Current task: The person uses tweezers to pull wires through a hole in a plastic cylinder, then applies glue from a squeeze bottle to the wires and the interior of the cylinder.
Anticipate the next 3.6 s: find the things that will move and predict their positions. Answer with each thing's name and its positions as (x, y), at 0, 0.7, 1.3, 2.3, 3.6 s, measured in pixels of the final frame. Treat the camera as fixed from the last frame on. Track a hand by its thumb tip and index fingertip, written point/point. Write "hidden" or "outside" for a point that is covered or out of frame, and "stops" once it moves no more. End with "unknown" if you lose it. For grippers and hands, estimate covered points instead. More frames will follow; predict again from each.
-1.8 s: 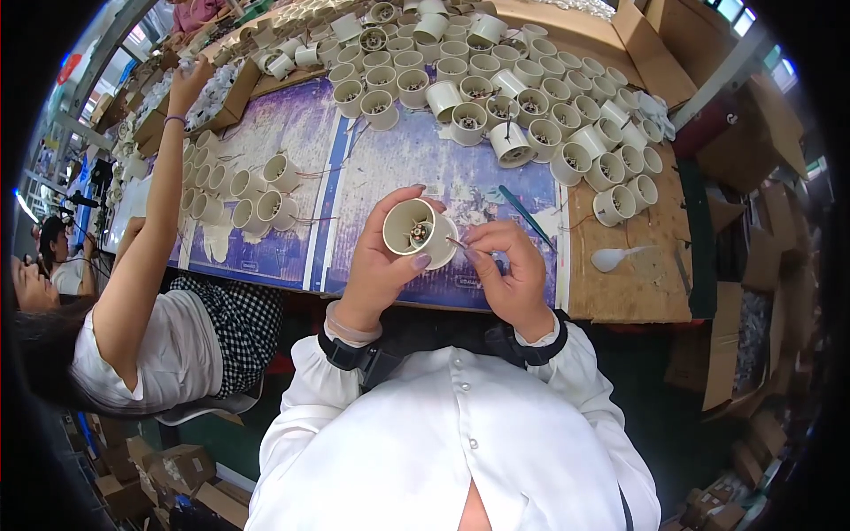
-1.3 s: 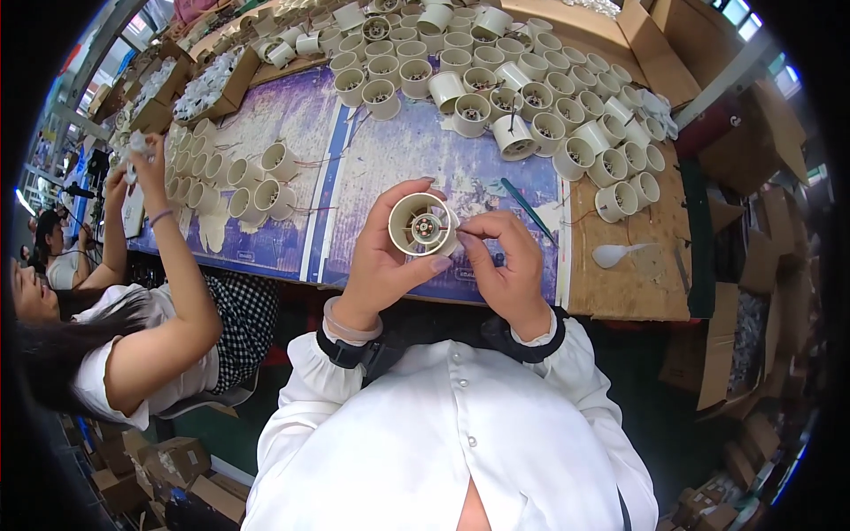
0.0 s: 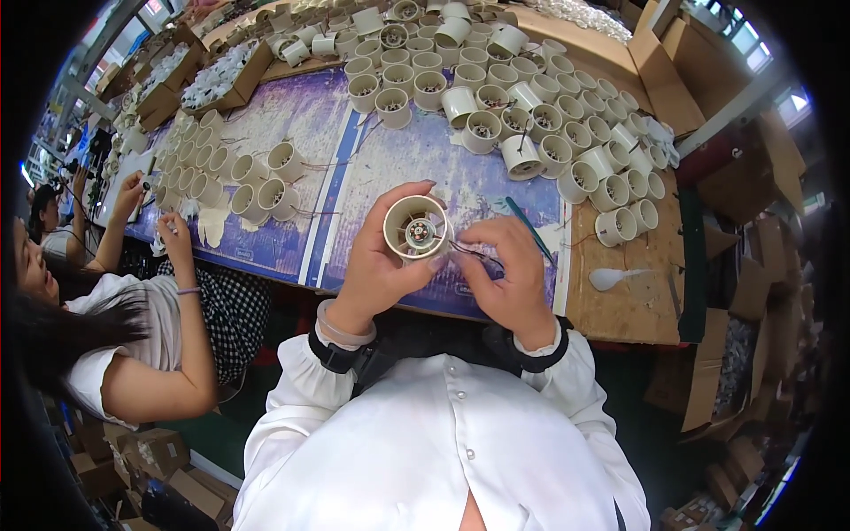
dark teal tweezers: (530, 228) (530, 228) (530, 228) hidden (522, 249)
left hand: (443, 261)/(424, 186) (421, 243)/(398, 197) (437, 248)/(406, 206) (432, 255)/(399, 213) (451, 250)/(427, 203)
right hand: (462, 250)/(469, 241) (451, 260)/(449, 259) (486, 274)/(488, 260) (486, 265)/(482, 259) (484, 243)/(497, 236)

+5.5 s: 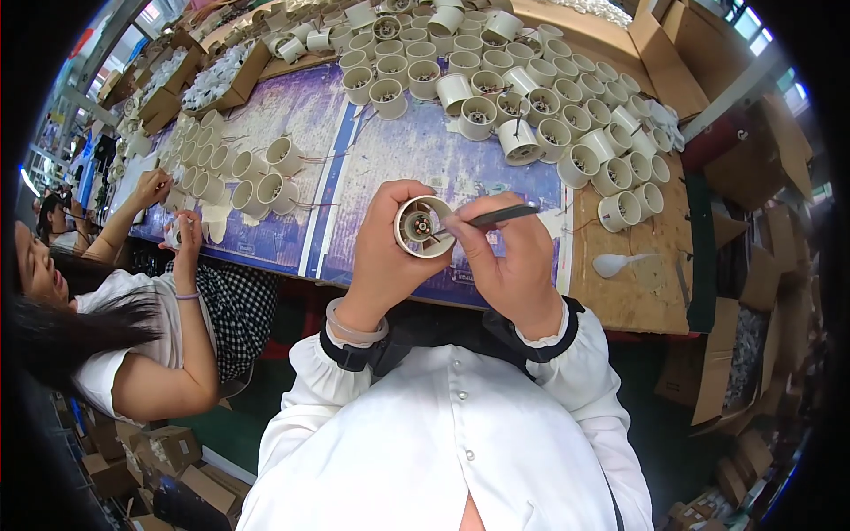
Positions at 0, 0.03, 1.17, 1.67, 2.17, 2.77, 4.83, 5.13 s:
dark teal tweezers: (491, 218) (491, 216) (509, 232) (506, 240) (504, 241) (485, 226) stops
right hand: (458, 226)/(464, 218) (459, 225)/(465, 216) (465, 233)/(476, 226) (468, 234)/(479, 230) (466, 236)/(477, 231) (456, 234)/(461, 227) stops

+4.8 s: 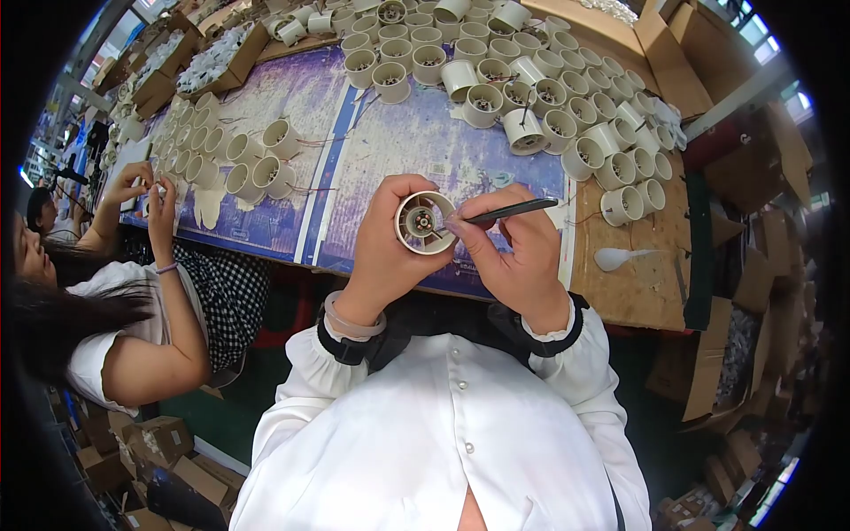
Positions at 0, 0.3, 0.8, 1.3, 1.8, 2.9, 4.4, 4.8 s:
dark teal tweezers: (499, 214) (499, 215) (473, 229) (503, 222) (492, 218) (498, 225) (505, 224) (509, 226)

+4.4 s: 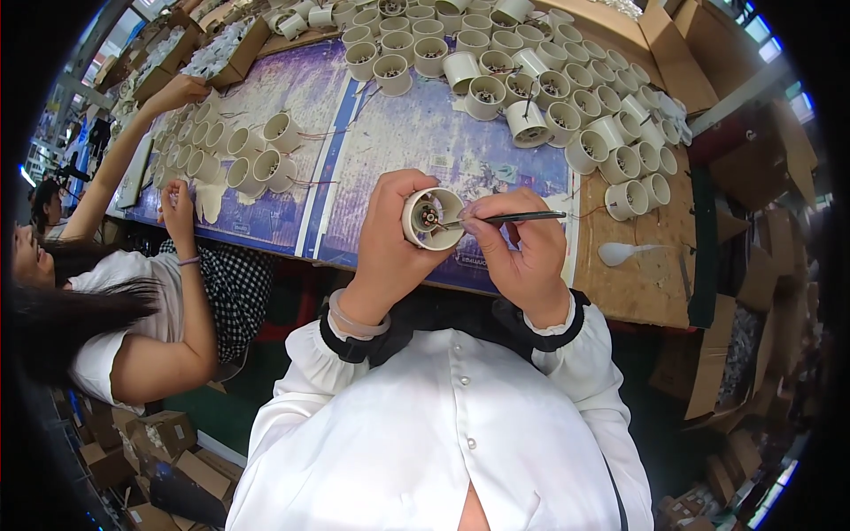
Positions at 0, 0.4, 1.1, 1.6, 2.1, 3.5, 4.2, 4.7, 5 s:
white plastic cylinder with wires: (434, 219) (434, 221) (429, 191) (485, 216) stops
dark teal tweezers: (507, 218) (511, 220) (614, 218) (605, 240) (595, 264) (598, 175) (577, 181) (555, 217) (529, 212)
white plastic cylinder with wires: (392, 73) (392, 73) (392, 73) (392, 73) (407, 82) hidden (450, 108) stops
white plastic cylinder with wires: (527, 123) (527, 123) (527, 123) (527, 123) (527, 123) (523, 130) (478, 201) (477, 209) (475, 216)
left hand: (457, 234)/(429, 188) (456, 236)/(429, 189) (462, 217)/(434, 170) (454, 198)/(425, 152) (418, 98)/(403, 82) (507, 169)/(518, 104) (506, 250)/(487, 154) (477, 233)/(487, 159) (479, 235)/(487, 166)
right hand: (469, 222)/(479, 214) (468, 222)/(479, 213) (585, 212)/(601, 202) (589, 239)/(593, 232) (573, 263)/(579, 255) (550, 187)/(563, 164) (544, 190)/(539, 179) (536, 202)/(539, 191) (512, 214)/(513, 199)

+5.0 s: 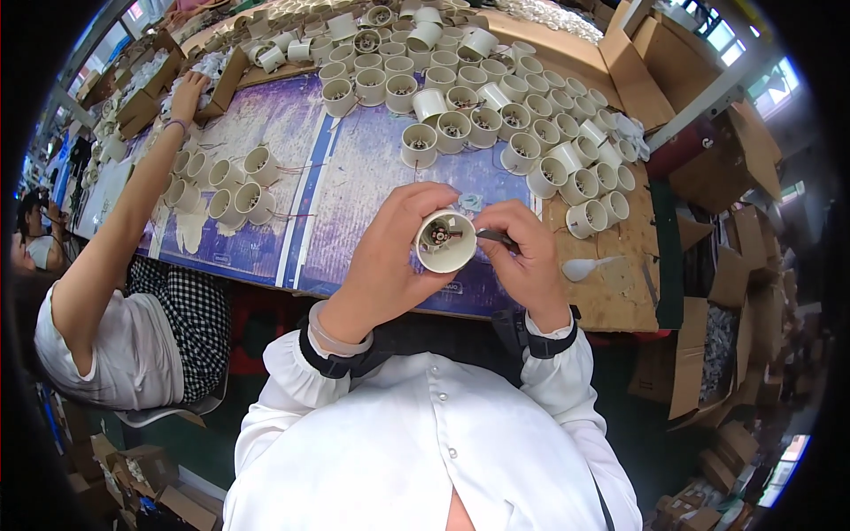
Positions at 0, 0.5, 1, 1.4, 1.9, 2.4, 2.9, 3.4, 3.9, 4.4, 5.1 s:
dark teal tweezers: (494, 236) (493, 229) (494, 239) (481, 250) (483, 267) (466, 297) (462, 258) (447, 286) (546, 256) (596, 288) (492, 243)
white plastic cylinder with wires: (445, 242) (444, 252) (430, 240) (414, 225) (414, 216) (396, 203) (404, 210) (400, 216) (401, 235) (415, 250) (415, 246)
left hand: (449, 260)/(455, 196) (446, 269)/(459, 212) (446, 272)/(445, 204) (436, 259)/(431, 192) (431, 242)/(419, 175) (408, 222)/(402, 162) (424, 235)/(410, 166) (428, 238)/(410, 175) (428, 249)/(405, 199) (438, 266)/(423, 216) (436, 268)/(422, 213)
right hand: (478, 239)/(479, 225) (469, 248)/(469, 237) (466, 248)/(467, 240) (457, 253)/(458, 239) (458, 262)/(458, 249) (460, 266)/(460, 255) (453, 248)/(456, 236) (449, 257)/(450, 249) (535, 258)/(528, 249) (559, 285)/(574, 272) (451, 242)/(454, 237)

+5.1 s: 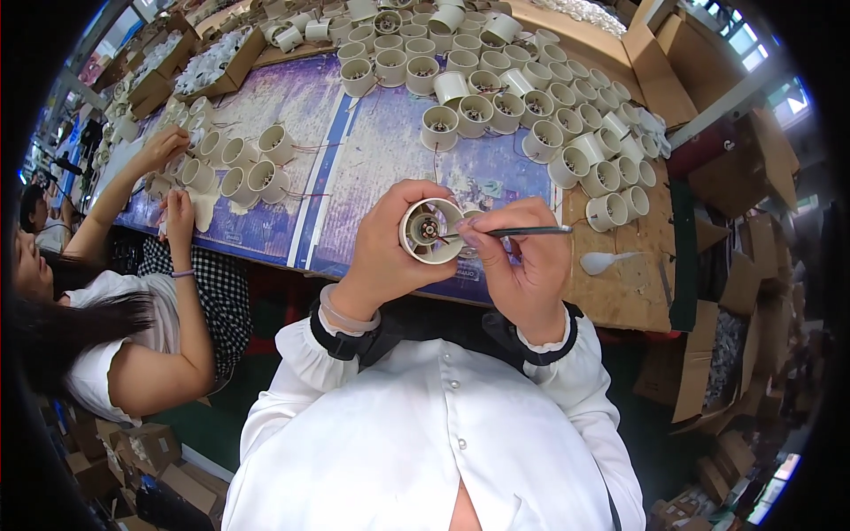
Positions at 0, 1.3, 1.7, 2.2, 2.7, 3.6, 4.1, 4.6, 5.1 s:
dark teal tweezers: (513, 232) (515, 219) (514, 222) (521, 226) (512, 231) (510, 251) (506, 244) (517, 250) (503, 253)
right hand: (471, 229)/(474, 224) (479, 218)/(484, 211) (475, 223)/(479, 217) (479, 224)/(485, 219) (472, 226)/(478, 221) (467, 240)/(478, 235) (462, 237)/(473, 232) (474, 241)/(488, 238) (468, 241)/(480, 238)

